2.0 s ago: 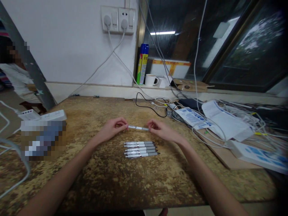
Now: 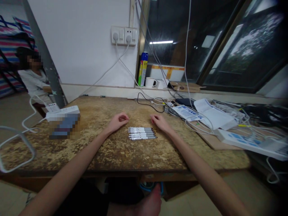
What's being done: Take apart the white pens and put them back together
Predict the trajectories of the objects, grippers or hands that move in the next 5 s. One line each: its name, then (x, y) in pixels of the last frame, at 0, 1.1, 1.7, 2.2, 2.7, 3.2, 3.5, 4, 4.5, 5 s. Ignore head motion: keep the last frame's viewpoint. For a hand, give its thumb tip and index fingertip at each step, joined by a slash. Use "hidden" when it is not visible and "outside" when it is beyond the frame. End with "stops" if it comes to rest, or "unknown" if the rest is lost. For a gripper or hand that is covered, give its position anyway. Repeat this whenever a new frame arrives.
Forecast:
white pen with grey grip: (142, 138) (136, 121) stops
white pen with grey grip: (142, 136) (137, 120) stops
white pen with grey grip: (141, 134) (137, 119) stops
white pen with grey grip: (141, 132) (137, 117) stops
white pen with grey grip: (140, 130) (136, 116) stops
white pen with grey grip: (140, 128) (137, 115) stops
left hand: (130, 121)/(128, 120) (129, 110)/(129, 109) (125, 112)/(127, 111) (123, 117)/(126, 119) (123, 116)/(127, 118) (128, 116)/(132, 118) (136, 121)/(136, 119) (136, 120)/(136, 120) (135, 119)/(135, 121) (137, 120)/(137, 122)
right hand: (150, 117)/(153, 122) (142, 111)/(140, 110) (147, 112)/(144, 111) (150, 116)/(146, 116) (146, 116)/(144, 118) (143, 121)/(143, 121) (140, 120)/(140, 120) (139, 118)/(140, 124) (139, 119)/(139, 120) (139, 122)/(138, 121)

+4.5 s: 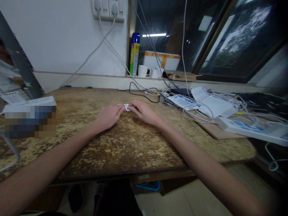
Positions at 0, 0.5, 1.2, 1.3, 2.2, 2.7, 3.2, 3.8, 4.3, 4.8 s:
white pen with grey grip: (126, 110) (126, 111) (126, 112) (125, 112) (121, 108) (120, 109) (117, 107) (115, 109) stops
grey pen grip section: hidden hidden hidden hidden (137, 103) (136, 109) (145, 107) (146, 106) (147, 102) (144, 103)
thin pen ink refill: hidden hidden hidden hidden (129, 105) (128, 108) (134, 101) (136, 99) (133, 98) (131, 103)
left hand: (124, 109)/(125, 113) (126, 111)/(128, 114) (127, 111)/(123, 118) (126, 111)/(123, 118) (124, 109)/(128, 107) (124, 110)/(128, 108) (121, 108)/(124, 105) (121, 108)/(123, 107) stops
right hand: (129, 109)/(129, 111) (129, 113)/(128, 111) (128, 113)/(129, 114) (128, 113)/(128, 114) (134, 105)/(132, 104) (133, 104)/(133, 109) (142, 96)/(142, 105) (144, 95)/(145, 103) (139, 100)/(141, 101) (138, 104)/(139, 104)

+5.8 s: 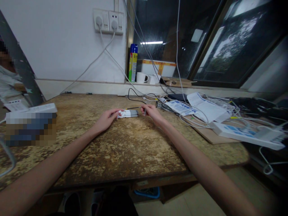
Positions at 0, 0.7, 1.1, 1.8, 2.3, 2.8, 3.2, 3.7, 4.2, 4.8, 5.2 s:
white pen with grey grip: (117, 113) (116, 111) (118, 113) (119, 116) (118, 115) (117, 116) (119, 116) (122, 117) (125, 118) stops
grey pen grip section: (145, 112) (145, 108) (145, 109) (137, 118) (138, 109) (137, 110) (136, 110) (132, 114) hidden hidden hidden
thin pen ink refill: (133, 108) (130, 109) (130, 110) (127, 116) (127, 113) (127, 113) (127, 113) hidden hidden hidden hidden
left hand: (120, 112)/(124, 111) (119, 111)/(120, 112) (121, 112)/(123, 114) (124, 116)/(126, 116) (123, 115)/(124, 115) (123, 115)/(124, 116) (124, 116)/(125, 116) (126, 118)/(127, 118) stops
right hand: (141, 105)/(142, 112) (139, 109)/(139, 109) (139, 110)/(138, 109) (134, 111)/(133, 116) (137, 111)/(136, 108) (136, 111)/(136, 108) (135, 113)/(134, 110) (130, 117)/(128, 115) (131, 113)/(128, 117) (131, 115)/(128, 116) (129, 115)/(129, 117)

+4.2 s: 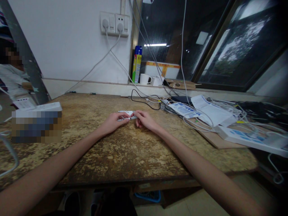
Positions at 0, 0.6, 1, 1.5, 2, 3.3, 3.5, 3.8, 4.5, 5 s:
white pen with grey grip: (129, 118) (129, 118) (128, 118) (128, 118) (129, 117) (148, 111) (149, 111) (151, 109) (152, 107) (153, 106)
left hand: (130, 120)/(132, 120) (130, 120)/(132, 120) (130, 120)/(131, 120) (129, 119)/(131, 119) (129, 117)/(129, 116) (122, 110)/(124, 114) (120, 110)/(121, 114) (121, 112)/(122, 115) stops
right hand: (134, 114)/(131, 117) (134, 115)/(131, 117) (133, 116)/(132, 117) (134, 115)/(138, 123) (133, 113)/(138, 120) (157, 97)/(155, 102) (158, 98)/(159, 103) (160, 98)/(160, 100) (161, 95)/(160, 98) (163, 94)/(161, 96)

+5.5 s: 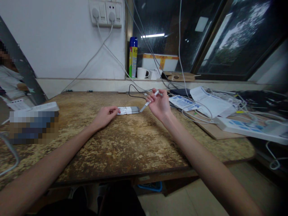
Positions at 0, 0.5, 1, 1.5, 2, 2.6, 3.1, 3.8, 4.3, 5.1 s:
white pen with grey grip: (149, 101) (150, 100) (149, 101) (148, 102) (148, 102) (148, 102) (148, 102) (129, 115) (126, 114) (130, 127)
left hand: (119, 110)/(120, 114) (119, 111)/(120, 115) (119, 111)/(120, 115) (120, 111)/(120, 115) (120, 111)/(120, 115) (120, 111)/(120, 116) (120, 112)/(120, 115) (128, 115)/(128, 115) (118, 112)/(118, 116) (117, 126)/(117, 127)
right hand: (159, 87)/(157, 91) (159, 87)/(157, 90) (158, 87)/(156, 90) (156, 87)/(155, 90) (156, 87)/(154, 90) (157, 86)/(154, 90) (156, 87)/(155, 91) (126, 118)/(128, 115) (134, 116)/(138, 120) (136, 117)/(140, 120)

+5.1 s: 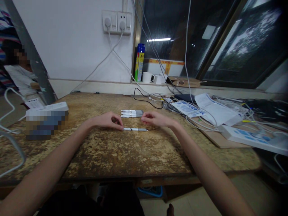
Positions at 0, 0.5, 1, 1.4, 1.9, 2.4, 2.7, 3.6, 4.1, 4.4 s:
white pen with grey grip: (132, 116) (132, 116) (132, 117) (132, 117) (132, 113) (132, 109) (130, 111) (131, 113) stops
left hand: (123, 128)/(123, 129) (121, 116)/(121, 118) (121, 116)/(120, 117) (120, 117)/(120, 117) (120, 115)/(119, 117) (122, 111)/(121, 111) (126, 115)/(126, 112) (127, 113)/(127, 116) (127, 113)/(125, 119) (129, 115)/(129, 119)
right hand: (141, 120)/(145, 124) (145, 117)/(146, 118) (144, 117)/(144, 117) (144, 117)/(144, 117) (144, 114)/(143, 115) (144, 108)/(146, 115) (142, 109)/(143, 116) (138, 112)/(139, 119) stops

